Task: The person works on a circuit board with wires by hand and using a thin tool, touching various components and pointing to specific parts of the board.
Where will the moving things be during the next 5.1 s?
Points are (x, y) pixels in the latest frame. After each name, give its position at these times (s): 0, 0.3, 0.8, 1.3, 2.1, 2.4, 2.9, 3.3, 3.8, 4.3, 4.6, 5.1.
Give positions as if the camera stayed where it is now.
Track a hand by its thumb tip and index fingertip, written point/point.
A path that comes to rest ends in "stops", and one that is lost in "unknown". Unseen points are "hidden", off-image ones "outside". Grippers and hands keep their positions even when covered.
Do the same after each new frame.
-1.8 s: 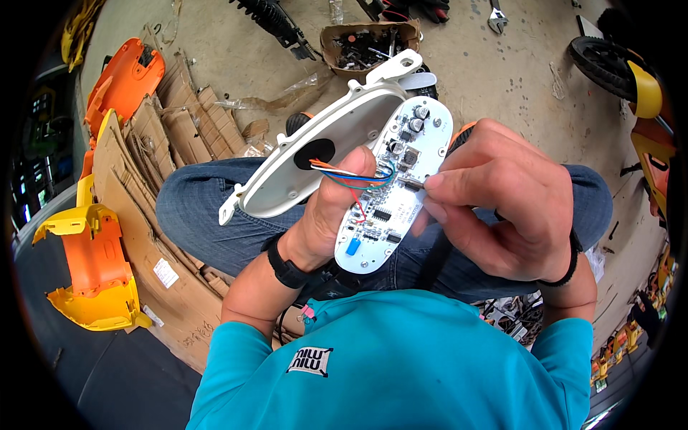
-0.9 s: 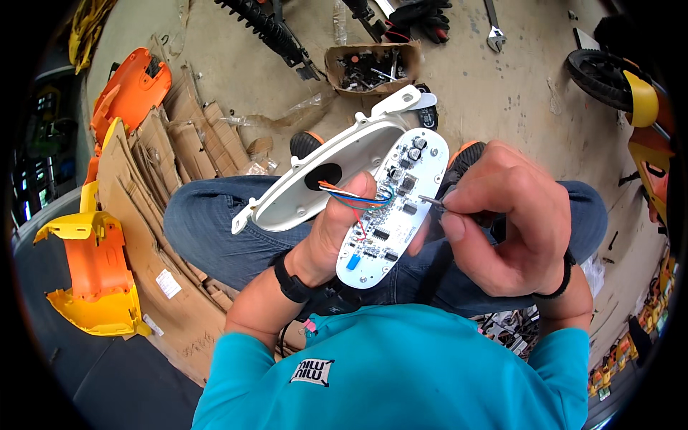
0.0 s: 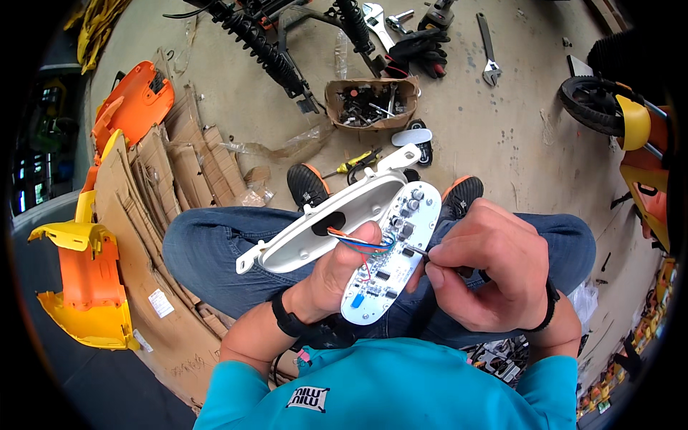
white oval circuit board with wires: (391, 253) (390, 243) (392, 249) (393, 250) (390, 248) (390, 252) (389, 257) (383, 253) (385, 254) (380, 250) stops
white oval plastic housing: (329, 221) (328, 213) (330, 219) (331, 221) (325, 220) (326, 222) (326, 222) (325, 214) (327, 216) (329, 209) stops
thin metal tool: (418, 252) (415, 240) (419, 240) (415, 237) (425, 234) (424, 233) (418, 240) (422, 239) (418, 241) (426, 234) (424, 236) (421, 238)
left hand: (347, 213)/(420, 240) (347, 197)/(420, 224) (347, 202)/(421, 234) (350, 207)/(422, 235) (344, 205)/(422, 232) (341, 208)/(423, 232) (327, 212)/(422, 231) (317, 196)/(418, 224) (316, 194)/(420, 227) (314, 193)/(418, 237) (317, 190)/(415, 241) (319, 190)/(419, 233)
right hand: (435, 265)/(442, 259) (433, 256)/(435, 250) (433, 255)/(437, 250) (432, 249)/(433, 247) (437, 251)/(443, 243) (439, 249)/(446, 244) (433, 256)/(441, 250) (439, 254)/(447, 248) (434, 257)/(441, 249) (437, 255)/(447, 243) stops

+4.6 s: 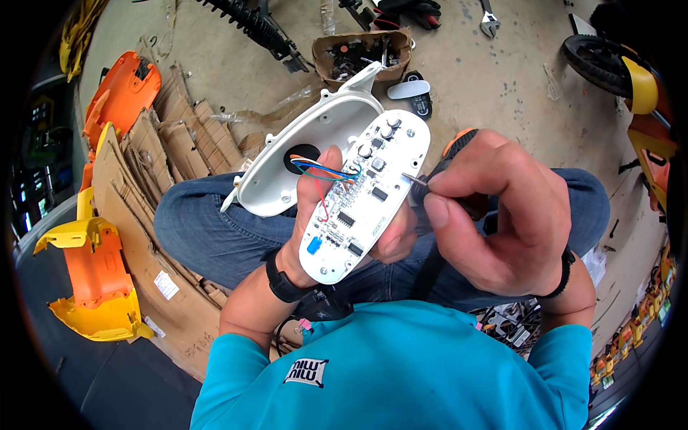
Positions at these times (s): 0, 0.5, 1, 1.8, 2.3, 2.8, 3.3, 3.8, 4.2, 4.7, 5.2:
white oval circuit board with wires: (364, 197) (367, 198) (373, 202) (378, 205) (379, 206) stops
white oval plastic housing: (304, 154) (304, 156) (310, 160) (311, 165) stops
thin metal tool: (417, 181) (414, 183) (407, 191) (408, 197) (407, 197) (412, 198) (408, 195) (408, 196) (411, 196) (409, 195) (415, 198)
left hand: (294, 139)/(407, 186) (297, 139)/(411, 178) (299, 139)/(416, 170) (313, 144)/(423, 178) (318, 147)/(422, 181) unknown
right hand: (437, 202)/(447, 183) (432, 204)/(442, 186) (428, 210)/(437, 192) (432, 213)/(437, 203) (432, 213)/(435, 202) (434, 212)/(437, 201) (430, 212)/(433, 200) (433, 212)/(436, 198) (434, 212)/(437, 199) (435, 211)/(438, 199) (440, 213)/(445, 203)

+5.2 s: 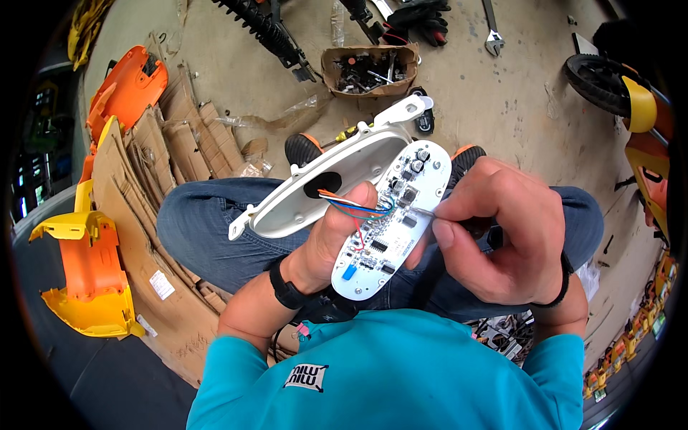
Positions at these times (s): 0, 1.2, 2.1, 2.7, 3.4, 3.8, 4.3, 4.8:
left hand: (336, 166)/(426, 206) (342, 177)/(432, 208) (334, 177)/(427, 209) (336, 179)/(430, 209) (336, 181)/(434, 212) (341, 182)/(435, 212) (343, 182)/(439, 207) (352, 175)/(441, 210)
right hand: (445, 227)/(451, 217) (444, 238)/(451, 228) (438, 232)/(444, 223) (444, 234)/(448, 223) (446, 227)/(444, 211) (451, 222)/(449, 211) (452, 224)/(450, 213) (448, 215)/(445, 204)

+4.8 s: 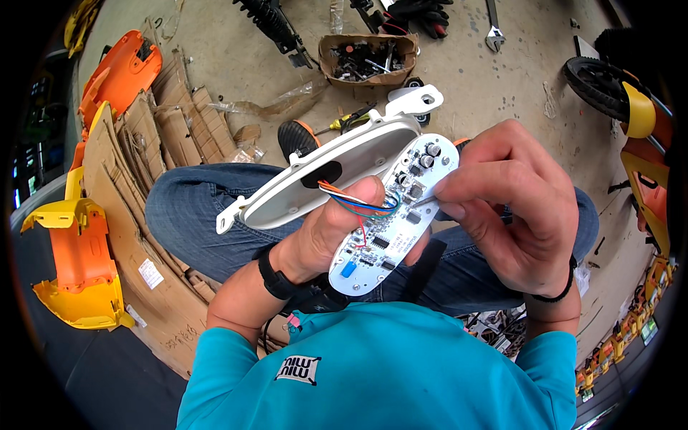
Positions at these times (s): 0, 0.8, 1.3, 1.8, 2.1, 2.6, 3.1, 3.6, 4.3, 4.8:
white oval circuit board with wires: (394, 215) (396, 217) (397, 218) (396, 221) (394, 222) (397, 244) (387, 212) (387, 205) stops
white oval plastic housing: (326, 171) (331, 172) (333, 171) (333, 172) (331, 174) (335, 200) (323, 164) stops
thin metal tool: (426, 201) (425, 202) (428, 207) (430, 210) (433, 207) (437, 226) (424, 205) (424, 192) (425, 186) (430, 188)
left hand: (351, 158)/(439, 201) (357, 159)/(440, 201) (358, 161)/(438, 200) (360, 167)/(438, 193) (364, 179)/(436, 199) (373, 179)/(434, 220) (335, 156)/(424, 185) (330, 154)/(427, 192) (341, 153)/(429, 181) (340, 154)/(429, 185)
right hand: (449, 206)/(448, 193) (447, 209)/(446, 197) (454, 211)/(451, 199) (454, 215)/(454, 203) (454, 215)/(457, 197) (460, 230)/(459, 209) (444, 215)/(450, 197) (444, 205)/(451, 188) (441, 202)/(448, 187) (453, 200)/(455, 189)

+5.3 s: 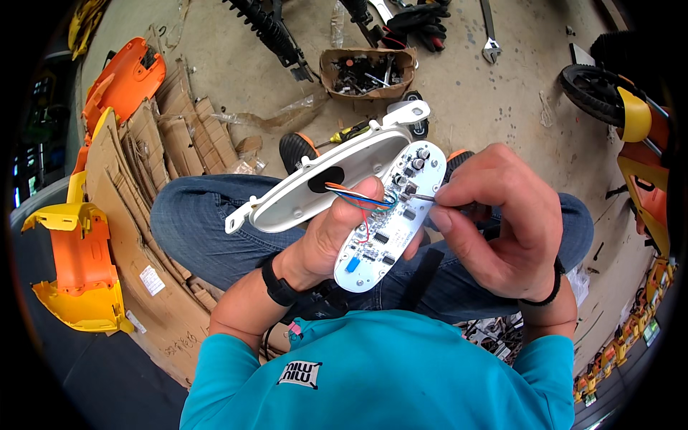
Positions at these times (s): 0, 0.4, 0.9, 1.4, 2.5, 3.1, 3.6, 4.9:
white oval circuit board with wires: (390, 216) (380, 195) (384, 245) (377, 234) (378, 203) (382, 203) stops
white oval plastic housing: (328, 177) (322, 162) (320, 200) (316, 188) (318, 165) stops
thin metal tool: (425, 198) (448, 105) (454, 96) (458, 95) (447, 188) (416, 197) hidden (491, 166)
left hand: (344, 170)/(425, 197) (329, 165)/(413, 176) (330, 210)/(432, 239) (326, 202)/(427, 218) (314, 158)/(415, 188) (334, 154)/(416, 189) (342, 155)/(412, 183) (325, 168)/(421, 190)
right hand: (443, 211)/(450, 196) (461, 113)/(459, 106) (474, 119)/(455, 117) (462, 129)/(445, 122) (467, 194)/(446, 177) (430, 215)/(438, 198) (460, 249)/(411, 206) (457, 186)/(461, 174)

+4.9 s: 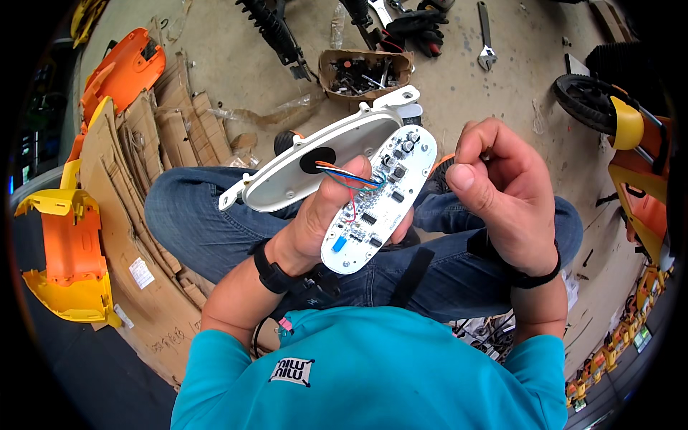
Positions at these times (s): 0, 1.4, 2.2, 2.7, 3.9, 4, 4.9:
white oval plastic housing: (319, 158) (308, 165) (307, 163) (310, 167) (319, 173) stops
thin metal tool: (484, 158) (429, 184) (403, 186) (407, 185) (406, 190) stops
left hand: (325, 157)/(416, 184) (330, 161)/(414, 185) (273, 150)/(398, 163) (291, 155)/(404, 171) (321, 164)/(404, 169) (322, 164)/(404, 168) (331, 170)/(404, 168)
right hand: (452, 176)/(456, 166) (452, 188)/(433, 171) (421, 195)/(426, 179) (422, 199)/(430, 189) (424, 204)/(436, 202) (423, 203)/(437, 202) (427, 208)/(439, 202)

